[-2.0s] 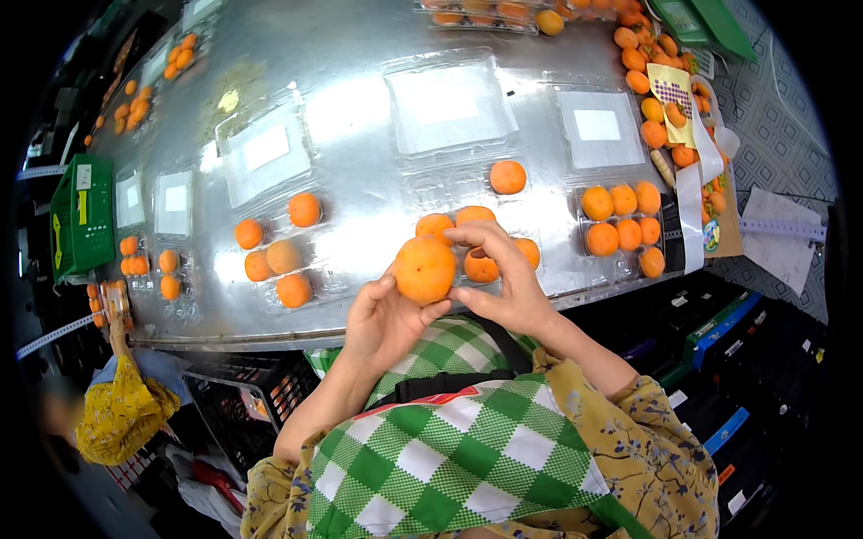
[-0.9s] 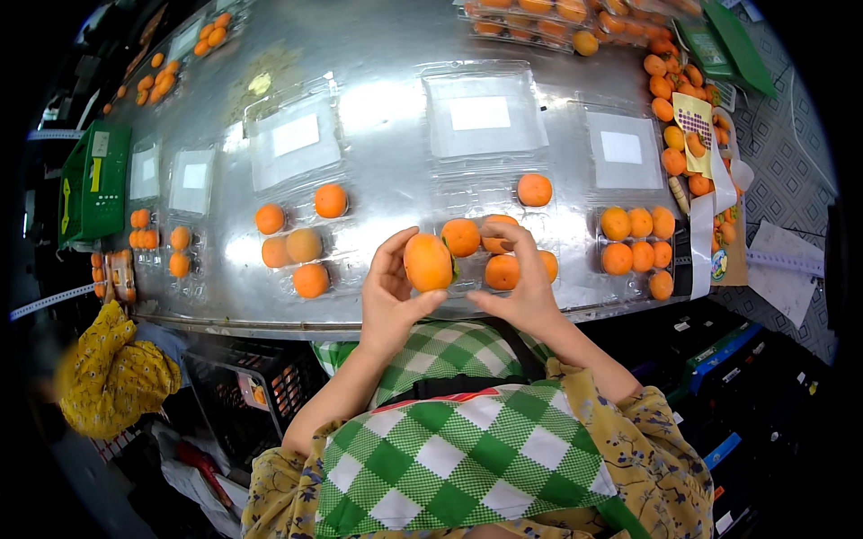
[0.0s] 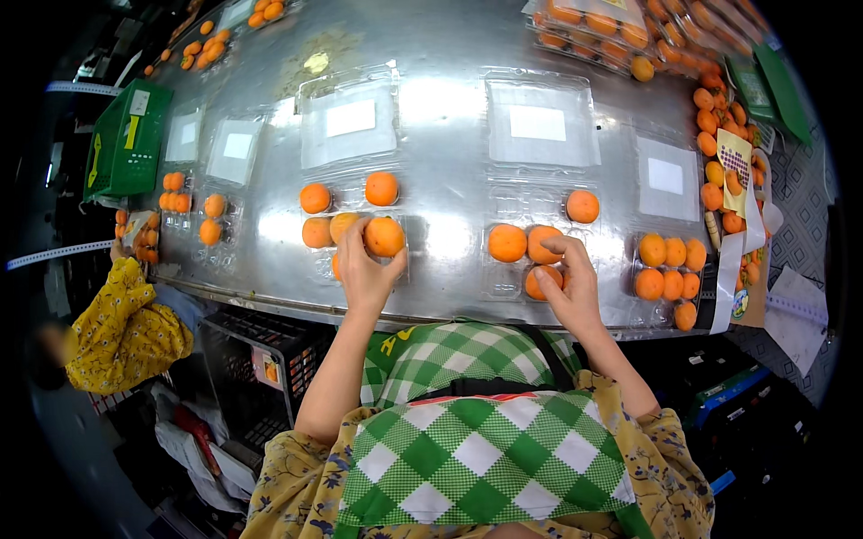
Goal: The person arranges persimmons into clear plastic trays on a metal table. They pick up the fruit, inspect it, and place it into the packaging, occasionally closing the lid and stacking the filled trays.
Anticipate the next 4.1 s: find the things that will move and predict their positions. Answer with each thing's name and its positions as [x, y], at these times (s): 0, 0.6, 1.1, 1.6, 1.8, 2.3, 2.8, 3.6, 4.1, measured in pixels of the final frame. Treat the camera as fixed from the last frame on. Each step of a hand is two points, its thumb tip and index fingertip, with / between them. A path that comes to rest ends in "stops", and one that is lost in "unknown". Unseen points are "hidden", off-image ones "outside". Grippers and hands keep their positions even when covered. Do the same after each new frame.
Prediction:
orange persimmon: [383, 237] [344, 193] stops
orange persimmon: [545, 244] [545, 244] [545, 244] [543, 244] [547, 253] [515, 253] [515, 246] [516, 244] [365, 89]
left hand: [400, 251]/[369, 221] [360, 204]/[331, 180] [352, 201]/[329, 181] [451, 243]/[437, 205] [504, 266]/[500, 239] [454, 234]/[512, 230] [460, 233]/[508, 227] [471, 246]/[505, 220] [332, 100]/[377, 84]
right hand: [538, 274]/[548, 247] [556, 263]/[564, 236] [555, 264]/[565, 236] [541, 266]/[545, 233] [543, 278]/[548, 233] [538, 290]/[545, 231] [536, 268]/[537, 220] [516, 270]/[525, 209] [548, 210]/[533, 208]

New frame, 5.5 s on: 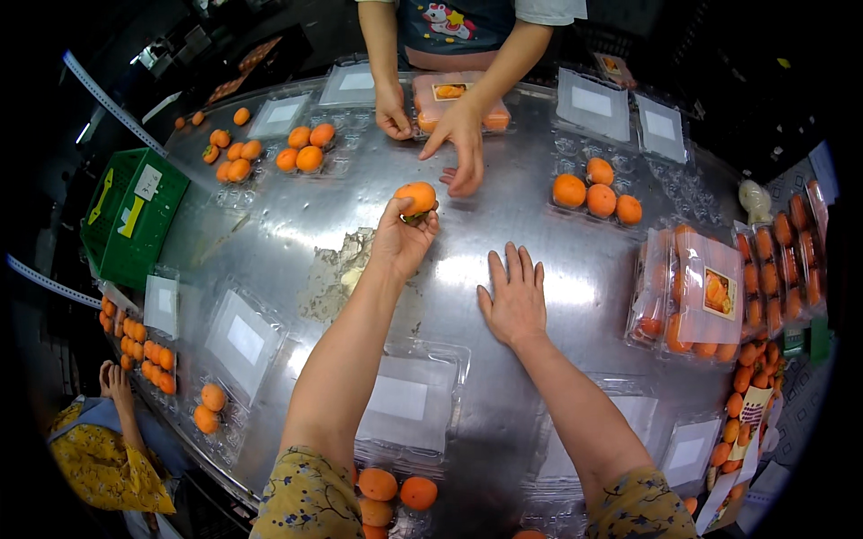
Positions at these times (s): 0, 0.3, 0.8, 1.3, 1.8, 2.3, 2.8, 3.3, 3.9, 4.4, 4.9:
orange persimmon: [415, 199] [408, 202] [394, 195] [394, 195] [375, 306] [419, 479] [166, 405] [175, 409] [197, 409] outside outside
left hand: [407, 197]/[418, 192] [402, 197]/[409, 197] [389, 189]/[395, 190] [387, 191]/[395, 192] [394, 327]/[362, 281] [428, 517]/[409, 430] [163, 401]/[163, 399] [173, 403]/[171, 405] [203, 417]/[190, 401] outside/[396, 523] outside/[403, 534]

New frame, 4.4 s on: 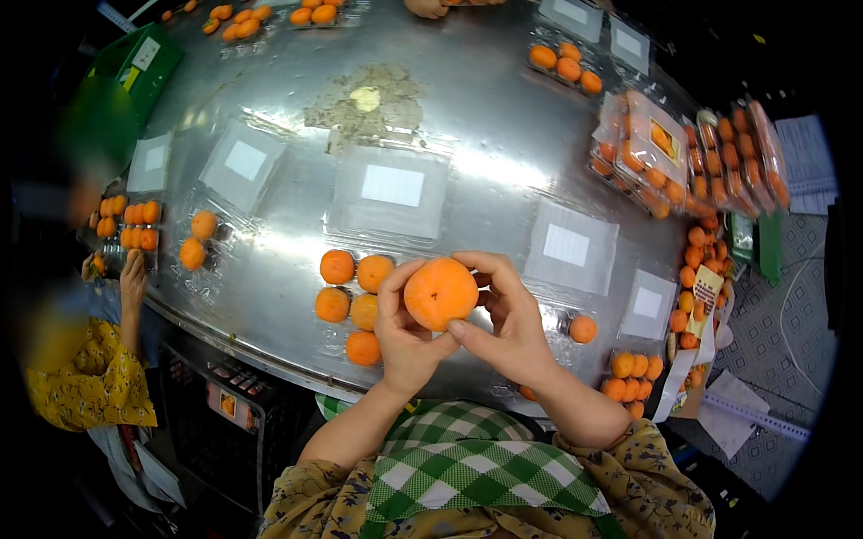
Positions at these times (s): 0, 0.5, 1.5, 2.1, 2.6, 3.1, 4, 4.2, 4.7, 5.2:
orange persimmon: [441, 294] [450, 299] [452, 297] [453, 301] [474, 339] [522, 426] stops
left hand: [466, 329]/[416, 261] [477, 332]/[427, 263] [476, 331]/[431, 260] [475, 333]/[432, 268] [493, 371]/[461, 304] [528, 444]/[516, 385] [532, 452]/[521, 389] [532, 449]/[522, 389] [530, 448]/[523, 394] [530, 447]/[526, 398]
right hand: [449, 328]/[457, 262] [471, 315]/[467, 263] [479, 319]/[469, 266] [469, 326]/[464, 265] [533, 347]/[522, 305] [539, 401]/[554, 390] [550, 440]/[558, 409] [544, 439]/[550, 402] [541, 441]/[544, 400] [535, 446]/[537, 400]

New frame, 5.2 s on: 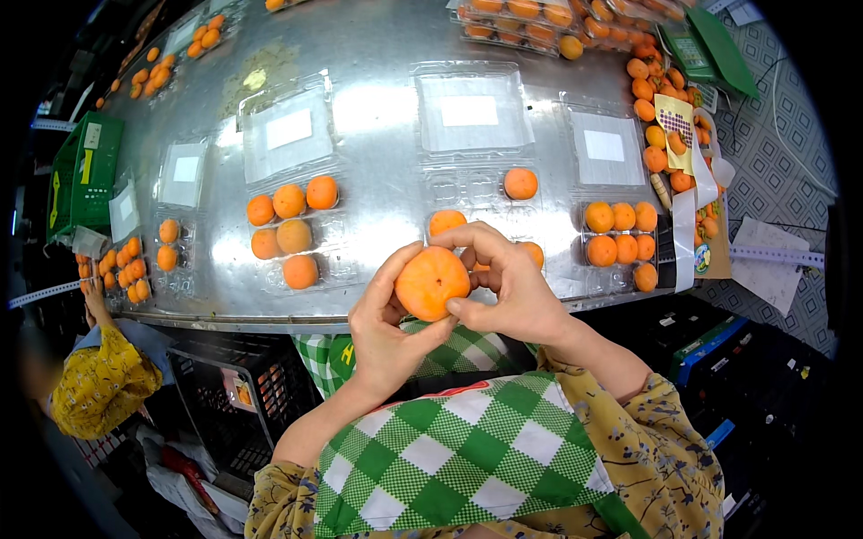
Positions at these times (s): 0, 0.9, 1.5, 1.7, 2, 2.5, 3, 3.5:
orange persimmon: [433, 283] [422, 276] [416, 273] [440, 273] [493, 209] [466, 247] [431, 265] [447, 262]
left hand: [454, 312]/[417, 246] [449, 311]/[404, 236] [443, 314]/[401, 234] [453, 319]/[413, 225] [423, 275]/[409, 222] [420, 264]/[441, 252] [445, 310]/[388, 208] [437, 310]/[372, 211]
right hand: [457, 308]/[435, 247] [510, 234]/[485, 221] [475, 243]/[437, 280] [476, 235]/[419, 257] [521, 199]/[466, 208] [460, 279]/[468, 215] [485, 257]/[450, 219] [458, 292]/[430, 235]

